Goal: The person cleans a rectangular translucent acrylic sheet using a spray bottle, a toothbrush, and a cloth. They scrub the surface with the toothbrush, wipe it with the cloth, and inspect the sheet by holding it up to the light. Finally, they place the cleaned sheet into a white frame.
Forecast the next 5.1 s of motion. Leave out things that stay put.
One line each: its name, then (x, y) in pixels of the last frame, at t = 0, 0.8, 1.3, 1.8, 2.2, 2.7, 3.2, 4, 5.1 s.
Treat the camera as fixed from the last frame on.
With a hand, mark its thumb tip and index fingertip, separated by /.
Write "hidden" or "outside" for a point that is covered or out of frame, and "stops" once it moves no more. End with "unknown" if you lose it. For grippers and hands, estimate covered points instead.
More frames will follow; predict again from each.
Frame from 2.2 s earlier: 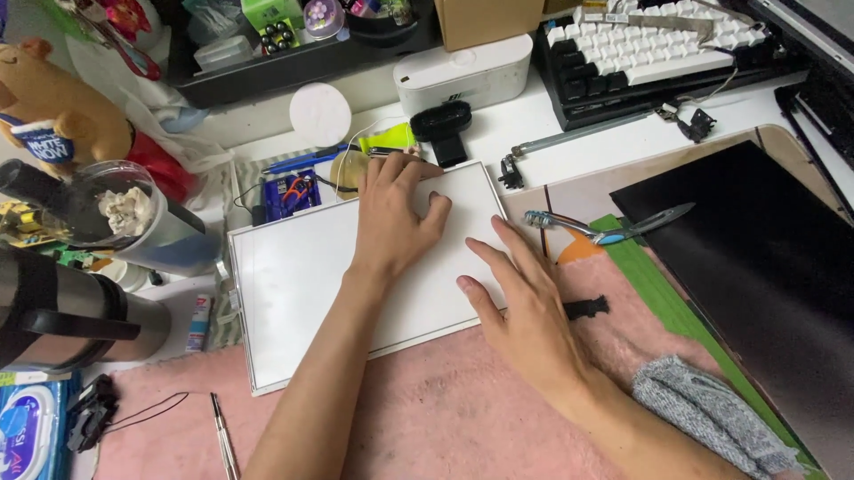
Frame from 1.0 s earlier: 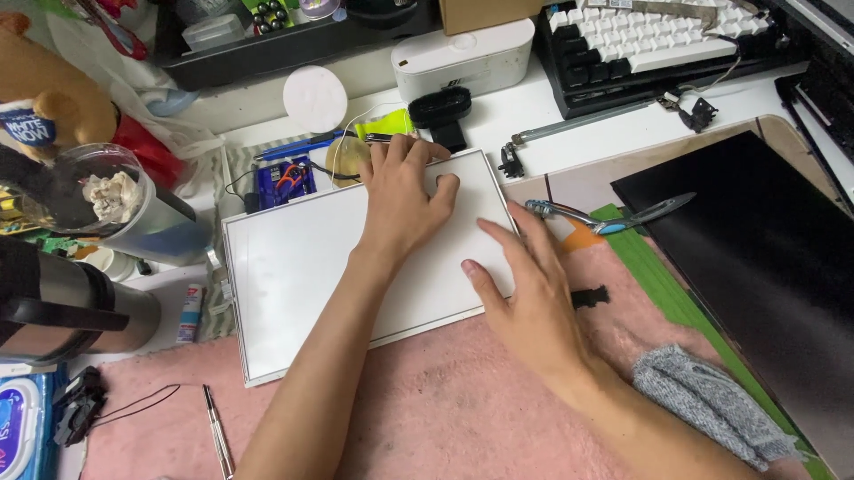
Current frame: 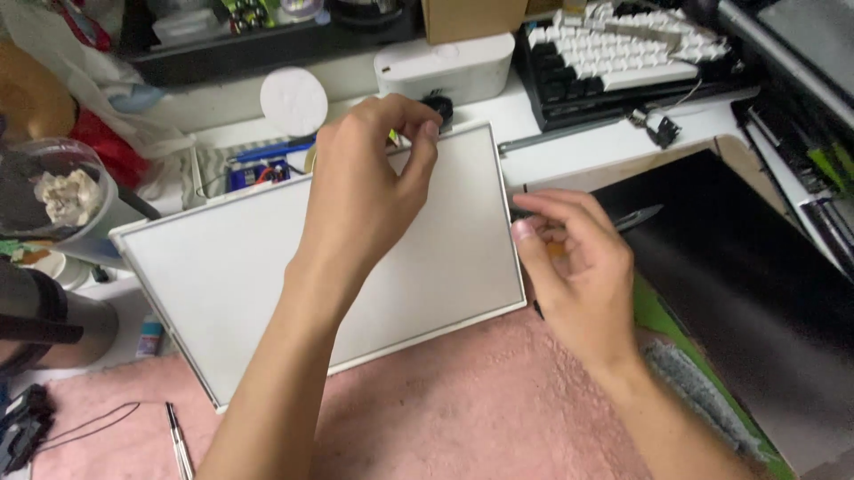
left hand: (424, 129)/(437, 131) (450, 142)/(459, 130) (468, 145)/(462, 155) (500, 179)/(463, 193) (497, 165)/(456, 190) (489, 159)/(451, 180) (491, 156)/(454, 171) (492, 155)/(456, 175) (497, 159)/(459, 180)
right hand: (520, 228)/(514, 204) (529, 228)/(529, 183) (527, 228)/(526, 200) (529, 229)/(532, 206) (520, 234)/(522, 197) (520, 235)/(521, 198) (545, 224)/(547, 191) (519, 335)/(527, 272) (514, 320)/(537, 255)

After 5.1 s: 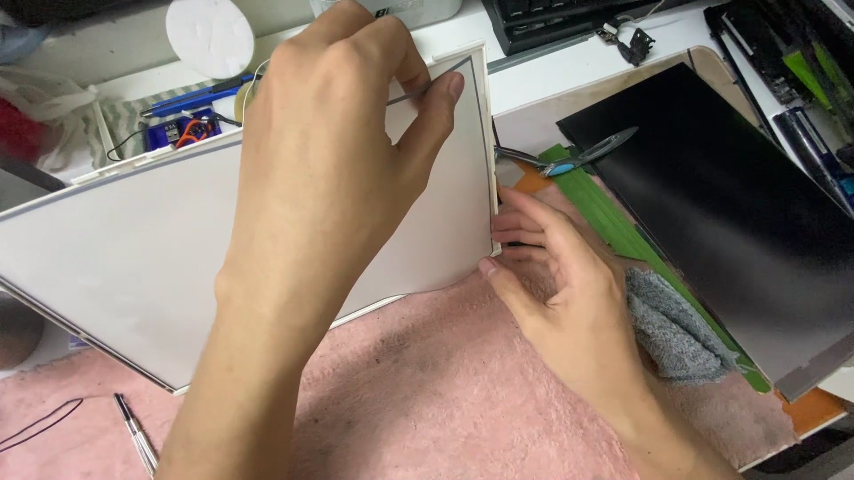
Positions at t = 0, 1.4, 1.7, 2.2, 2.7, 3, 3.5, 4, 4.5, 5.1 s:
white frame with translucent sheet: (274, 227) (281, 223) (281, 223) (274, 225) (270, 228) (270, 231) (256, 236) stops
left hand: (450, 76)/(408, 107) (446, 74)/(409, 103) (449, 73)/(407, 104) (450, 75)/(412, 110) (452, 73)/(414, 106) (454, 74)/(414, 97) (445, 74)/(408, 96) (448, 74)/(415, 95) (457, 67)/(423, 96) (459, 84)/(426, 54)
right hand: (486, 267)/(506, 193) (497, 263)/(517, 201) (497, 262)/(517, 202) (494, 258)/(498, 213) (486, 257)/(484, 219) (486, 257)/(482, 222) (484, 259)/(480, 220) (485, 259)/(479, 222) (485, 258)/(479, 220) (503, 243)/(505, 212)

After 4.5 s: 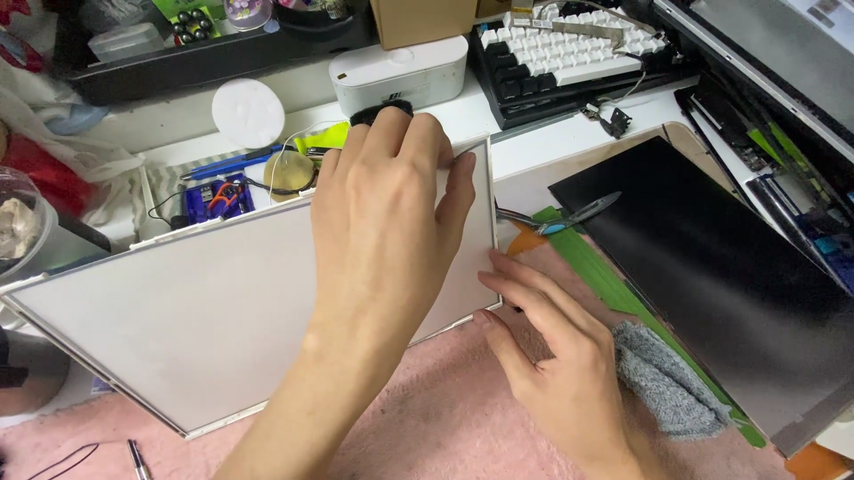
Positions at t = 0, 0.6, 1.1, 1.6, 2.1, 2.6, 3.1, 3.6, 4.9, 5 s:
white frame with translucent sheet: (283, 289) (282, 290) (286, 291) (289, 293) (332, 281) (360, 269) (373, 403) (399, 458) stops
left hand: (460, 151)/(432, 174) (462, 163)/(435, 141) (448, 192)/(448, 142) (428, 213)/(447, 148) (280, 172)/(278, 145) (96, 397)/(34, 350) outside/(137, 457) outside outside/(523, 377) outside/(519, 377)
right hand: (487, 311)/(481, 276) (503, 297)/(504, 269) (502, 280)/(498, 253) (504, 275)/(502, 244) (507, 266)/(505, 245) (510, 264)/(511, 240) (583, 374)/(564, 332) (607, 433)/(576, 385) (609, 438)/(584, 422) (605, 434)/(579, 421)

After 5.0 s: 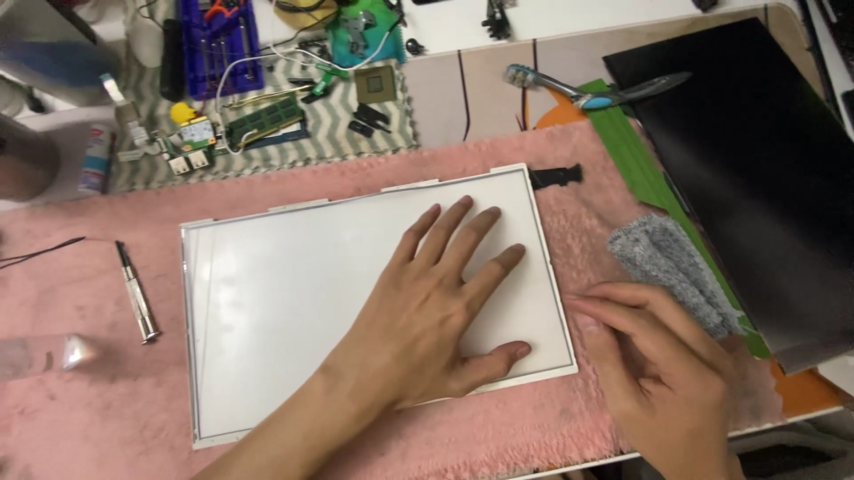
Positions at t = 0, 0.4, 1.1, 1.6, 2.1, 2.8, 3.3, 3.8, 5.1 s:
white frame with translucent sheet: (376, 304) (375, 300) (406, 292) (414, 283) (414, 285) (416, 285) (418, 285) (421, 285) (392, 293)
left hand: (529, 351)/(518, 250) (520, 333)/(513, 245) (402, 285)/(404, 241) (309, 287)/(302, 242) (290, 279)/(279, 243) (295, 280)/(274, 242) (295, 281)/(257, 237) (296, 280)/(252, 236) (540, 328)/(510, 236)
right hand: (596, 316)/(572, 300) (559, 299)/(540, 284) (546, 295)/(533, 278) (557, 294)/(545, 272) (556, 294)/(542, 274) (557, 295)/(544, 276) (558, 295)/(545, 278) (561, 295)/(548, 278) (547, 301)/(524, 283)

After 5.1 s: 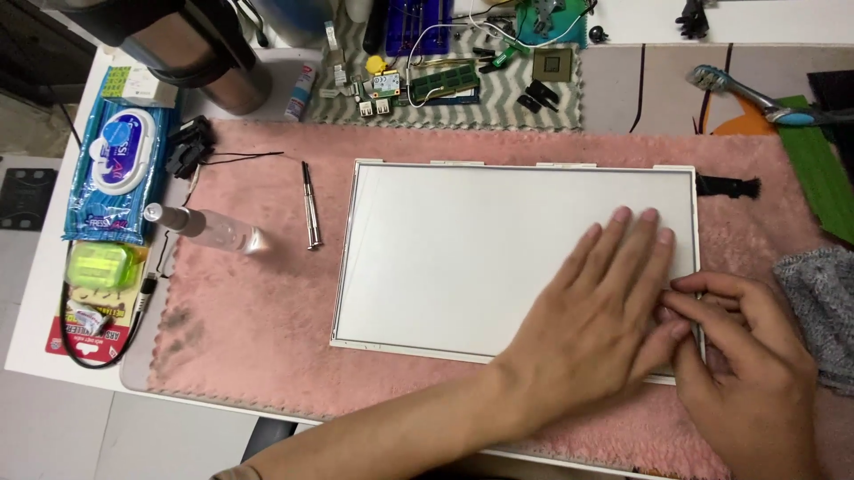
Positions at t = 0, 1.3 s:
grey cloth: (821, 307) (687, 310)
left hand: (684, 334)/(670, 236) (344, 382)/(343, 360)
right hand: (684, 313)/(664, 289) (674, 280)/(715, 255)

